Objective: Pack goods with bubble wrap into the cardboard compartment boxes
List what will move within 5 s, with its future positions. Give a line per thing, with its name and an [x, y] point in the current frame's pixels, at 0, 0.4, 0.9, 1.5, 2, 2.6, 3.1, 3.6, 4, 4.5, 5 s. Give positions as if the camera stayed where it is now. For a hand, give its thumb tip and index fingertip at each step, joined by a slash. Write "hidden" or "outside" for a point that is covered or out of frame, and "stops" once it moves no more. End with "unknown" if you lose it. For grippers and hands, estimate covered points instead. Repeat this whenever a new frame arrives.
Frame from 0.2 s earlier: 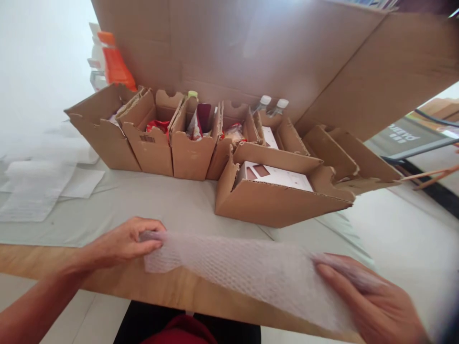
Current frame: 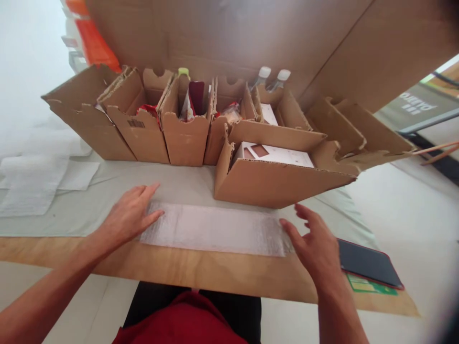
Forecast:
bubble wrap strip: [214, 229] [212, 231] [221, 231] [216, 236] [192, 249] [192, 216] [192, 215] [194, 213] [192, 219] [191, 225] [186, 225]
left hand: [159, 210]/[161, 191] [199, 246]/[210, 220] [166, 224]/[169, 206] [153, 216]/[151, 209] [185, 180]/[191, 162] [174, 248]/[178, 223] [180, 252]/[179, 228] [180, 238]/[181, 230] [177, 244]/[182, 230] [180, 239]/[183, 224] [172, 252]/[176, 232]
right hand: [289, 220]/[293, 210] [209, 240]/[200, 224] [281, 230]/[277, 218] [272, 241]/[267, 234] [207, 311]/[206, 269] [225, 263]/[223, 238] [212, 259]/[197, 257] [207, 252]/[199, 246] [206, 250]/[200, 239] [205, 247]/[200, 235] [195, 231]/[190, 224]

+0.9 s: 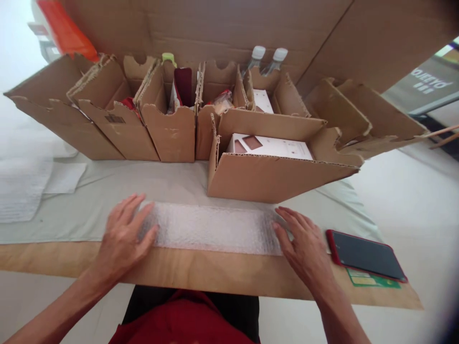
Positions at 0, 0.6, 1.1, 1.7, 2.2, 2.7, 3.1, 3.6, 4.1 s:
bubble wrap strip: [214, 228] [209, 235] [184, 248] [183, 215] [183, 213] [185, 211] [182, 218] [182, 224] [176, 225]
left hand: [155, 224]/[158, 206] [141, 217]/[140, 210] [176, 177]/[181, 158] [164, 249]/[168, 223] [170, 254]/[167, 228] [170, 239]/[172, 230] [167, 245]/[172, 230] [170, 239]/[173, 224] [159, 254]/[166, 233]
right hand: [277, 225]/[274, 213] [267, 237]/[263, 229] [200, 311]/[200, 268] [215, 263]/[214, 236] [204, 258]/[189, 257] [199, 252]/[190, 246] [196, 250]/[191, 239] [196, 247]/[190, 235] [185, 230]/[180, 224]

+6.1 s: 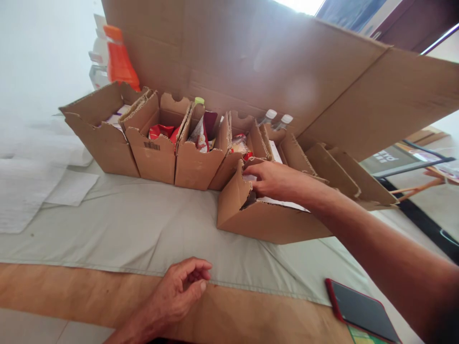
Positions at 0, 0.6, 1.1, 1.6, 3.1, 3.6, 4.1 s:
cardboard compartment box with white carton: [276, 212] [276, 212] [276, 212] [223, 218] [325, 233] [327, 234] [329, 234]
bubble wrap strip: [249, 179] [242, 185] [291, 247] stops
left hand: [205, 283]/[212, 273] [212, 282]/[220, 275] [249, 226]/[235, 187] [199, 241]/[182, 208] outside/[325, 299] [296, 342]/[335, 302] [278, 329]/[324, 306]
right hand: [248, 182]/[241, 182] [247, 183]/[241, 175] [357, 241]/[357, 226] [281, 246]/[271, 229] unknown

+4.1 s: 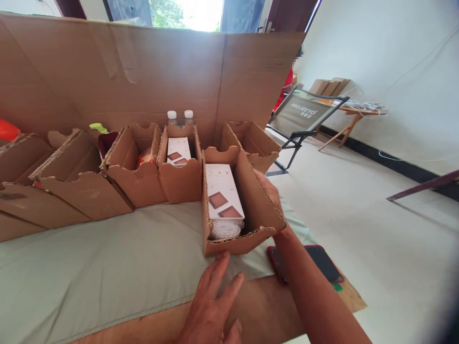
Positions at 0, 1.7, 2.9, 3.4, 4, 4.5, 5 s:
cardboard compartment box with white carton: [235, 203] [238, 188] [221, 154] stops
cardboard compartment box with white carton: [181, 164] [181, 164] [181, 164] [191, 225] [213, 254] [159, 248] [167, 212]
left hand: [219, 322]/[243, 276] [213, 229]/[210, 205] [160, 280]/[173, 270] [92, 313]/[109, 293] [144, 289]/[147, 245] [74, 309]/[77, 272] [113, 267]/[105, 231]
right hand: [257, 175]/[244, 168] [272, 182]/[242, 178] [196, 174]/[192, 154] [231, 265]/[218, 255] [242, 321]/[253, 280] [184, 285]/[196, 273] [186, 243]/[197, 223]

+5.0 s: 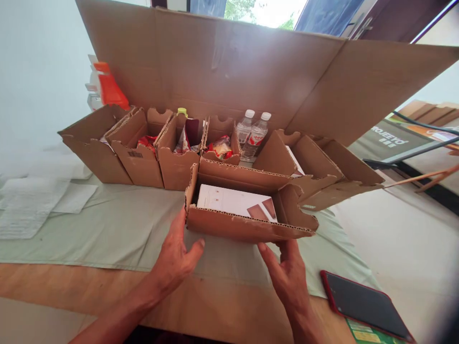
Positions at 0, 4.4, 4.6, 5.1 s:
cardboard compartment box with white carton: [245, 208] [231, 195] stops
bubble wrap strip: hidden [125, 264] [171, 285] [226, 280]
left hand: [199, 238]/[191, 207] [133, 233]/[147, 235] [196, 265]/[202, 275] [155, 257]/[150, 264]
right hand: [261, 242]/[267, 227] [226, 299]/[244, 244] [213, 272]/[216, 240] [310, 272]/[304, 270]

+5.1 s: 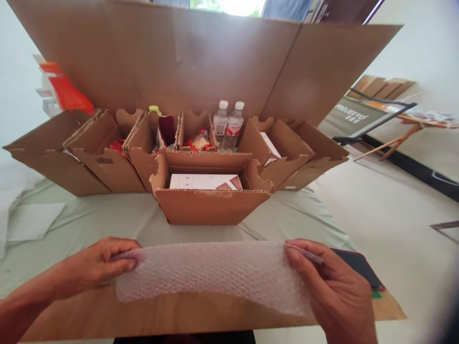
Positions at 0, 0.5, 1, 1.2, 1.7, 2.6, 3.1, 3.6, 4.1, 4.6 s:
bubble wrap strip: [214, 271] [201, 256] [210, 258] [210, 258] [178, 281] [144, 242] [138, 246] [135, 244] [143, 259] [147, 274]
left hand: [139, 264]/[138, 272] [156, 262]/[176, 238] [167, 280]/[176, 250] [146, 253]/[150, 235] [119, 226]/[118, 215] [127, 286]/[129, 254] [124, 307]/[133, 292] [128, 287]/[131, 272] [129, 289]/[133, 274] [134, 286]/[139, 267]
right hand: [289, 247]/[285, 247] [237, 251]/[229, 235] [281, 269]/[276, 253] [266, 250]/[265, 233] [240, 307]/[228, 275] [176, 296]/[176, 262] [161, 285]/[144, 293] [160, 278]/[147, 279] [161, 289]/[150, 282] [163, 295]/[156, 283]

